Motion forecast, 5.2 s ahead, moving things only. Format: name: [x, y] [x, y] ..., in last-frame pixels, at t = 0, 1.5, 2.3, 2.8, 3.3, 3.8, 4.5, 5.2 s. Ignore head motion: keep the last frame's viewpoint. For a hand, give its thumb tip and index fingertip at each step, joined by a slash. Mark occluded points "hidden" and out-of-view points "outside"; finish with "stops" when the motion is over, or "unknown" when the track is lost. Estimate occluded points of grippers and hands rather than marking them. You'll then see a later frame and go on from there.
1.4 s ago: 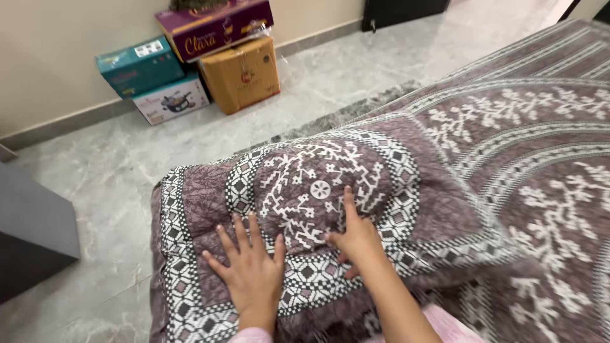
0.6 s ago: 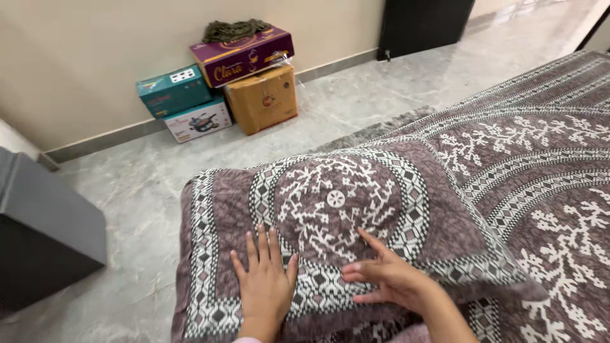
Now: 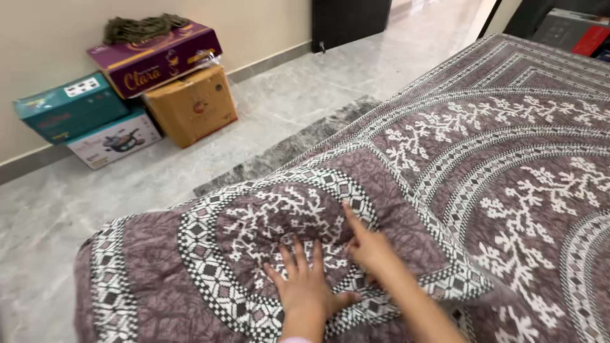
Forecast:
mauve pillow with white patterned cover: [291, 243] [257, 276] [269, 243] [272, 273] [285, 247] [259, 261] [243, 223] [255, 269]
left hand: [362, 299]/[316, 242] [379, 321]/[358, 240] [371, 282]/[355, 218] outside/[230, 285] [301, 285]/[254, 238] [273, 337]/[240, 289] [175, 51]/[136, 25] [296, 296]/[251, 258]
right hand: [344, 244]/[345, 192] [366, 263]/[388, 215] [373, 282]/[377, 238] [321, 290]/[304, 226] [318, 243]/[301, 216] [317, 295]/[328, 267] [591, 19]/outside [289, 259]/[304, 195]

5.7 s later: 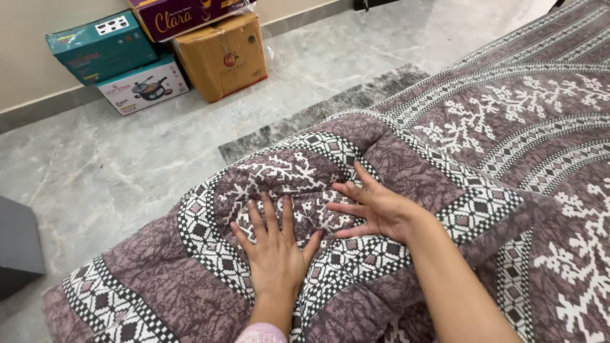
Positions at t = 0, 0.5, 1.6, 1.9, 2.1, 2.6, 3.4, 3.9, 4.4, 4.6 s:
mauve pillow with white patterned cover: [284, 217] [288, 212] [334, 200] [337, 201] [327, 193] [284, 190] [296, 204] [285, 179] [259, 183] [264, 174]
left hand: [318, 231]/[283, 195] [278, 239]/[248, 197] [351, 281]/[297, 214] [342, 287]/[296, 219] [324, 304]/[290, 231] [204, 267]/[206, 245] [385, 279]/[350, 195] [375, 265]/[350, 191] [366, 271]/[366, 209] [364, 239]/[365, 195]
right hand: [346, 183]/[360, 164] [350, 218]/[377, 184] [353, 236]/[351, 188] [370, 260]/[369, 213] [361, 248]/[369, 216] [399, 196]/[437, 132] [393, 223]/[396, 180] [417, 206]/[433, 184] [376, 224]/[394, 176] [370, 201]/[390, 170]

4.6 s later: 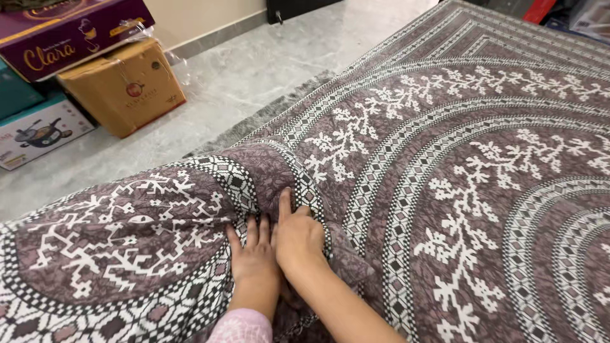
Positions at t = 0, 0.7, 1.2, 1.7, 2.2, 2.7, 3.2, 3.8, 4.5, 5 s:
mauve pillow with white patterned cover: [143, 233] [137, 258] [220, 254] [251, 237] [228, 253] [209, 226] [224, 217] [190, 240] [232, 275] [253, 264]
left hand: [279, 274]/[273, 224] [293, 264]/[304, 247] [225, 299]/[167, 233] [238, 290]/[201, 245] [227, 337]/[177, 289] outside outside/[134, 324] outside outside/[208, 300] [273, 319]/[213, 260]
right hand: [278, 230]/[293, 192] [366, 235]/[385, 172] [242, 282]/[247, 200] [254, 260]/[242, 215] outside/[216, 296] outside/[92, 275] outside/[139, 281] outside/[128, 258] [233, 279]/[254, 219] [267, 265]/[248, 227]

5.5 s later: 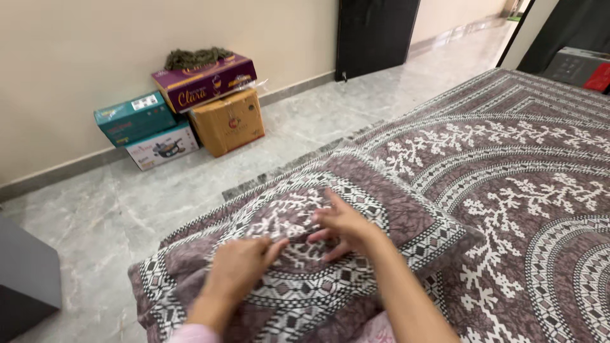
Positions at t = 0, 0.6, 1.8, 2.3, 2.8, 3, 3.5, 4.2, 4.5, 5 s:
mauve pillow with white patterned cover: [294, 238] [268, 252] [260, 252] [256, 235] [259, 233] [261, 229] [252, 234] [312, 206] [306, 214] [309, 214]
left hand: [287, 245]/[266, 255] [342, 255]/[310, 209] [398, 280]/[359, 227] [353, 234]/[342, 201] [374, 248]/[350, 208] [344, 254]/[321, 213] [276, 198]/[270, 198] [313, 251]/[283, 224] [308, 252]/[281, 225] [304, 247]/[281, 221]
right hand: [315, 215]/[333, 190] [330, 209]/[350, 180] [373, 253]/[377, 217] [360, 231]/[359, 209] [364, 258]/[376, 229] [367, 245]/[376, 212] [345, 209]/[339, 189] [320, 244]/[328, 209] [310, 243]/[321, 207] [319, 245]/[322, 210]

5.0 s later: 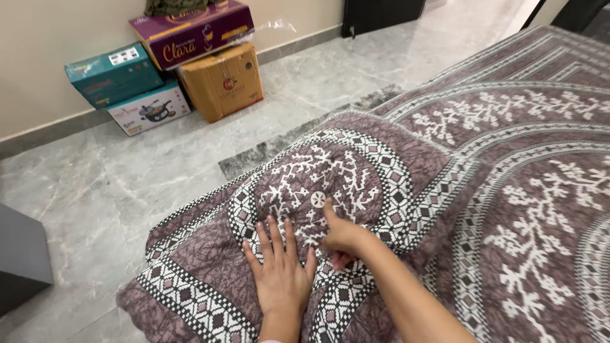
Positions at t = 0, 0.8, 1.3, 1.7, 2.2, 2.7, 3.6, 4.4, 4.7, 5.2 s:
mauve pillow with white patterned cover: [316, 210] [303, 203] [311, 212] [293, 203] [330, 192] [232, 112] [308, 204] [307, 218] [275, 209] [256, 238]
left hand: [309, 250]/[284, 217] [235, 274]/[188, 280] [233, 276]/[190, 275] [222, 223]/[198, 213] [291, 190]/[261, 186] [336, 86]/[328, 51] [333, 260]/[295, 216] [321, 319]/[293, 248] [224, 285]/[221, 234] [195, 225]/[172, 192]
right hand: [326, 247]/[332, 205] [256, 288]/[254, 234] [263, 292]/[260, 243] [263, 279]/[278, 239] [307, 240]/[333, 211] [503, 41]/outside [326, 206]/[352, 159] [352, 235]/[363, 212] [317, 235]/[332, 193] [314, 223]/[319, 159]

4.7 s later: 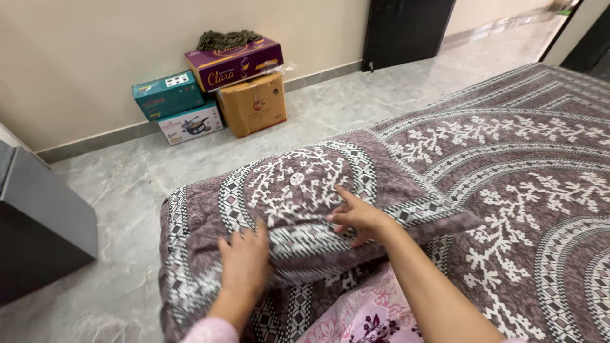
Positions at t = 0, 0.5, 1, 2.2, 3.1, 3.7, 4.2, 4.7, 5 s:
mauve pillow with white patterned cover: [297, 195] [283, 217] [302, 216] [279, 216] [276, 228] [290, 225] [298, 213] [288, 229] [303, 225]
left hand: [258, 250]/[257, 210] [239, 203]/[221, 180] [352, 234]/[319, 192] [346, 227]/[355, 192] [365, 233]/[350, 210] [303, 206]/[305, 205] [314, 211]/[312, 199] [312, 243]/[309, 225] [301, 239]/[268, 215]
right hand: [331, 217]/[343, 188] [328, 208]/[333, 159] [347, 215]/[350, 181] [365, 191]/[388, 164] [361, 236]/[375, 208] [320, 190]/[335, 149] [327, 201]/[320, 172] [324, 237]/[318, 229] [291, 229]/[288, 204]

